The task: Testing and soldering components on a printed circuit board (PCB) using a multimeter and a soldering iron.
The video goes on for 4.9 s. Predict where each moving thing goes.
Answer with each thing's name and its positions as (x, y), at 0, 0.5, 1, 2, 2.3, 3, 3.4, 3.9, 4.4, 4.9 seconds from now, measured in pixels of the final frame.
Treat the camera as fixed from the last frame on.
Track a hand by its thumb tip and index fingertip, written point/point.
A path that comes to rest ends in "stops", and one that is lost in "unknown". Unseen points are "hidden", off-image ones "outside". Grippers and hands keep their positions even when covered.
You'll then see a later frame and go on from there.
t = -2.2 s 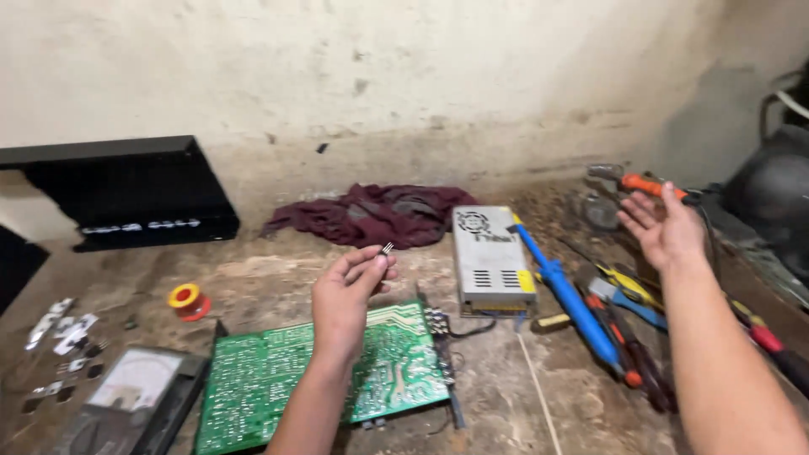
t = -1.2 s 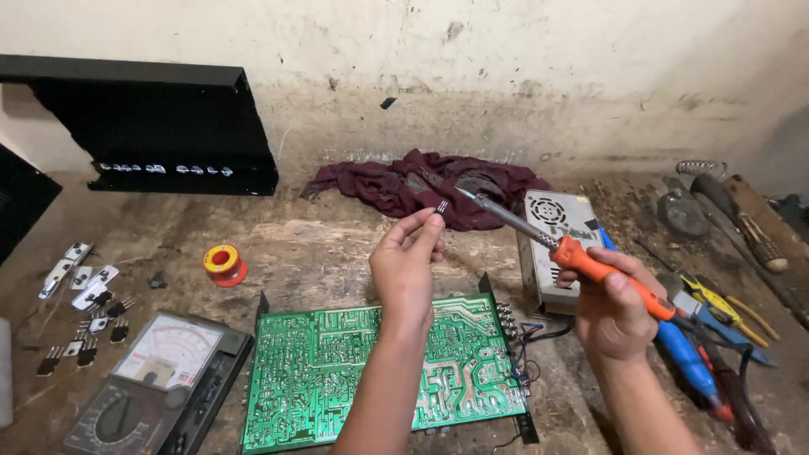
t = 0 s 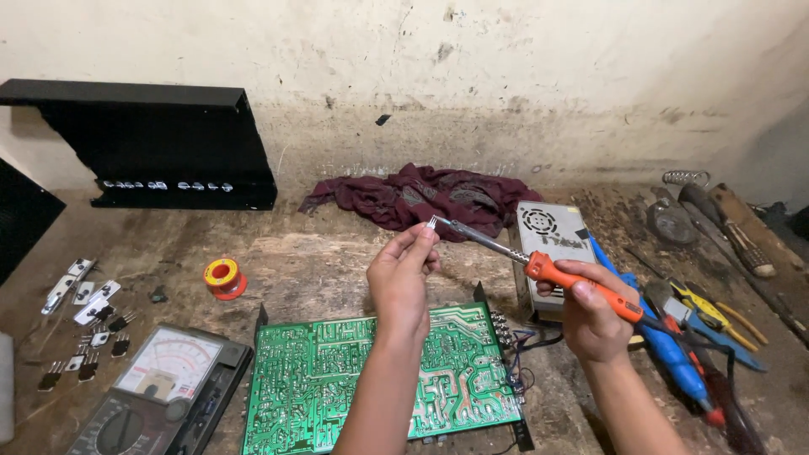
orange soldering iron: (540, 267) (556, 260) (550, 265) (549, 266) (549, 266) (552, 262) (567, 260) (613, 237) (781, 179) (727, 199)
small three-legged transistor: (431, 225) (431, 221) (434, 222) (433, 222) (435, 223) (439, 223) stops
dark-handled long-nose pliers: (720, 389) (720, 389) (720, 389) (720, 389) (720, 389) (720, 389) (720, 389) (720, 389) (720, 389) (742, 403)
left hand: (430, 233)/(426, 228) (430, 233)/(424, 225) (432, 232)/(425, 225) (430, 233)/(425, 227) (431, 233)/(426, 227) (437, 234)/(429, 226) (452, 242)/(442, 229) (441, 236)/(433, 227) (441, 232)/(432, 224) (440, 237)/(427, 220)
right hand: (578, 290)/(565, 265) (596, 284)/(579, 262) (595, 287)/(575, 265) (590, 288)/(571, 266) (590, 289)/(572, 266) (595, 284)/(575, 263) (614, 281)/(592, 259) (670, 247)/(649, 240) outside/(804, 190) (705, 337)/(746, 372)

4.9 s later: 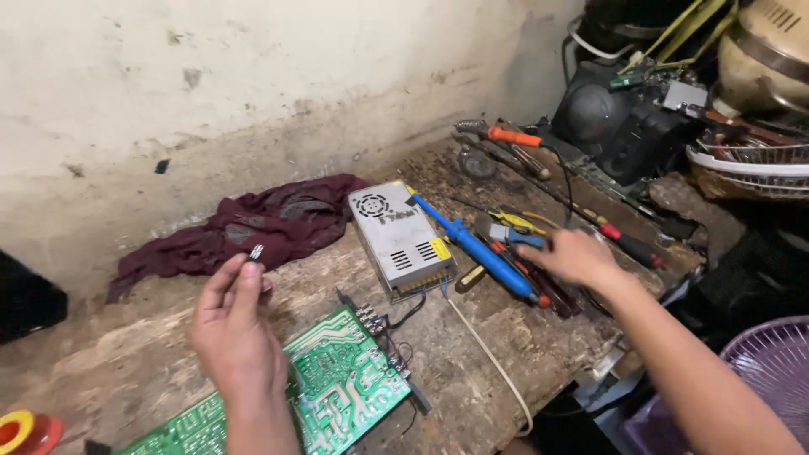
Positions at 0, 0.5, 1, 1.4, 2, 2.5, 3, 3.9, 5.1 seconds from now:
small three-legged transistor: (255, 254) (246, 252) (273, 253) (295, 254) (292, 258) (293, 258) (294, 255) (395, 413) (452, 250)
dark-handled long-nose pliers: (554, 283) (489, 209) (340, 270) (347, 277) (347, 279) (351, 277) (356, 278) (525, 242) (525, 242)
green printed circuit board: (293, 404) (293, 404) (293, 404) (293, 404) (293, 404) (293, 404) (293, 404) (293, 404) (239, 334)
left hand: (256, 269)/(237, 257) (246, 269)/(234, 255) (270, 266)/(262, 255) (294, 266)/(286, 254) (293, 267)/(283, 255) (293, 267)/(283, 256) (292, 265)/(283, 257) (392, 431)/(381, 415) outside
right hand: (515, 247)/(548, 259) (488, 232)/(485, 234) (345, 296)/(338, 291) (350, 298)/(345, 299) (346, 300)/(343, 294) (348, 298)/(347, 293) (352, 292)/(345, 291) (516, 311)/(502, 304) (461, 247)/(447, 242)

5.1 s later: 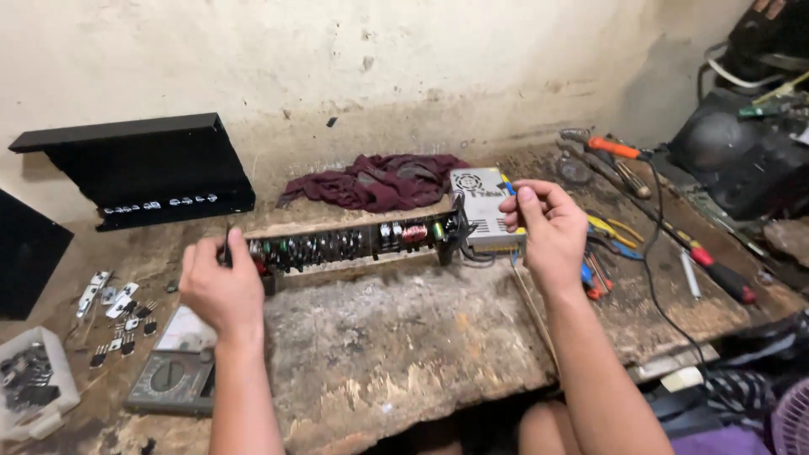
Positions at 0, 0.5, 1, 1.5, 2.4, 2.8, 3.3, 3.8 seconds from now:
small three-legged transistor: (516, 192) (425, 180) (428, 191) (417, 192) stops
green printed circuit board: (351, 244) (339, 232) (343, 224) (342, 227) (340, 227) (343, 227) (350, 226) (350, 225)
left hand: (237, 234)/(229, 246) (239, 206)/(236, 216) (241, 211)/(225, 208) (242, 211)/(223, 207) (242, 212)/(235, 212) stops
right hand: (523, 190)/(513, 186) (428, 182)/(427, 174) (432, 184)/(440, 194) (417, 194)/(428, 198) (420, 190)/(428, 196) (424, 191)/(424, 193) stops

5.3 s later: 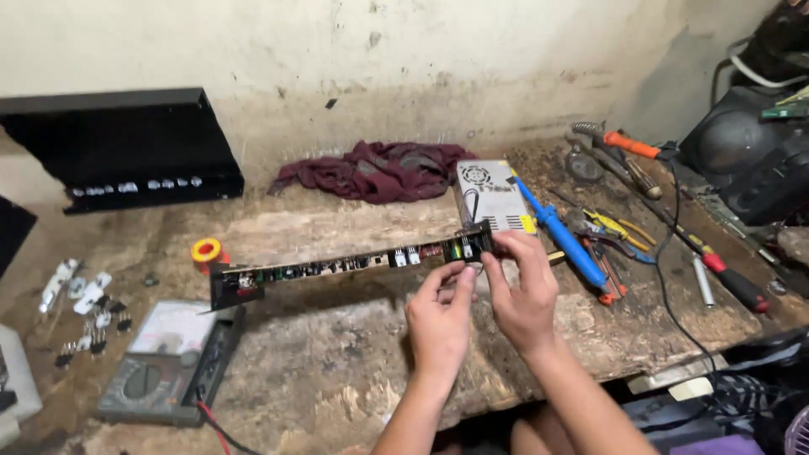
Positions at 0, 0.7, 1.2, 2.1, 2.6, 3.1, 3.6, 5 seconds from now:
orange soldering iron: (614, 139) (614, 139) (614, 139) (614, 139) (596, 202) (557, 338) (481, 396) outside
green printed circuit board: (354, 264) (364, 313) (360, 320) (361, 323) (356, 337) (352, 335) (339, 349) (339, 352)
left hand: (471, 269)/(466, 262) (472, 334)/(469, 330) (467, 342)/(465, 339) (472, 347)/(469, 340) (472, 366)/(458, 402) (460, 390)/(462, 390) (455, 421)/(452, 417) (451, 421)/(447, 414)
right hand: (490, 253)/(497, 237) (492, 347)/(502, 330) (487, 362)/(500, 345) (635, 181)/(625, 181) unknown

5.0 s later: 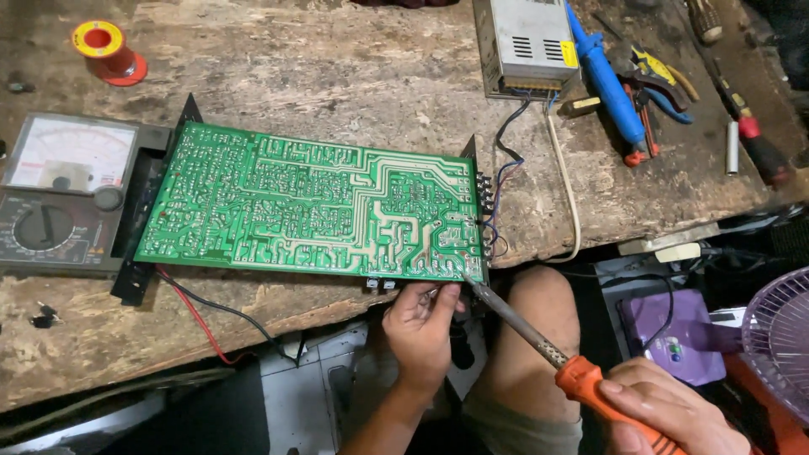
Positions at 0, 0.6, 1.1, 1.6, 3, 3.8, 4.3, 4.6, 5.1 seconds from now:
orange soldering iron: (579, 378) (581, 376) (581, 376) (565, 391) (549, 405) (573, 402) (503, 264) stops
right hand: (617, 412)/(603, 381) (621, 411)/(607, 382) (620, 413)/(602, 387) (598, 434)/(586, 406) (561, 440)/(561, 431) (567, 424)/(585, 421) (478, 306)/(498, 287) stops

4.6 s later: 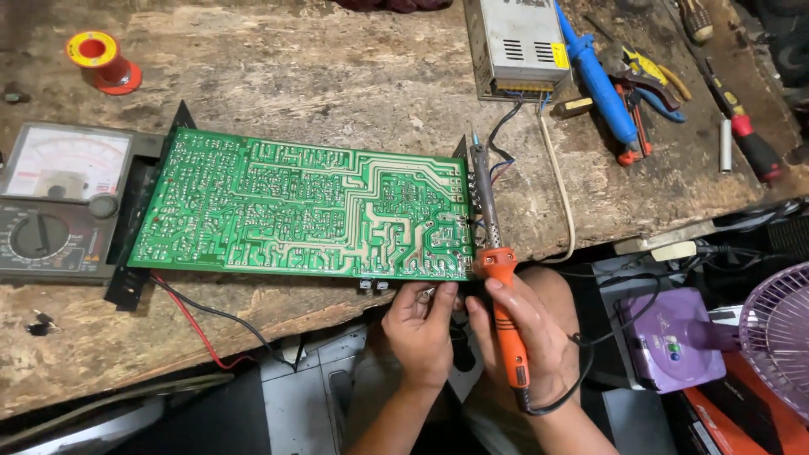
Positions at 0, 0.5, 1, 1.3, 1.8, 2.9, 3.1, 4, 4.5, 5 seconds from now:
orange soldering iron: (497, 264) (497, 263) (499, 260) (505, 256) (509, 252) (506, 252) (506, 253) (508, 247) (514, 241) (526, 241)
green printed circuit board: (308, 207) (310, 207) (309, 209) (309, 208) (309, 207) (309, 208) (309, 208) (311, 207) (318, 208) (340, 226)
left hand: (451, 285)/(445, 281) (449, 285)/(447, 284) (452, 284)/(450, 286) (449, 286)/(447, 285) (449, 283)/(448, 285) (448, 285)/(448, 285) (447, 284)/(446, 288) (449, 284)/(448, 281) (457, 291)/(454, 279) (463, 317)/(447, 283)
right hand: (475, 307)/(494, 287) (474, 304)/(493, 284) (477, 303)/(499, 285) (476, 302)/(503, 282) (472, 299)/(500, 275) (473, 300)/(503, 274) (474, 297)/(502, 274) (475, 297)/(506, 269) (481, 292)/(514, 264) (495, 281)/(520, 259)

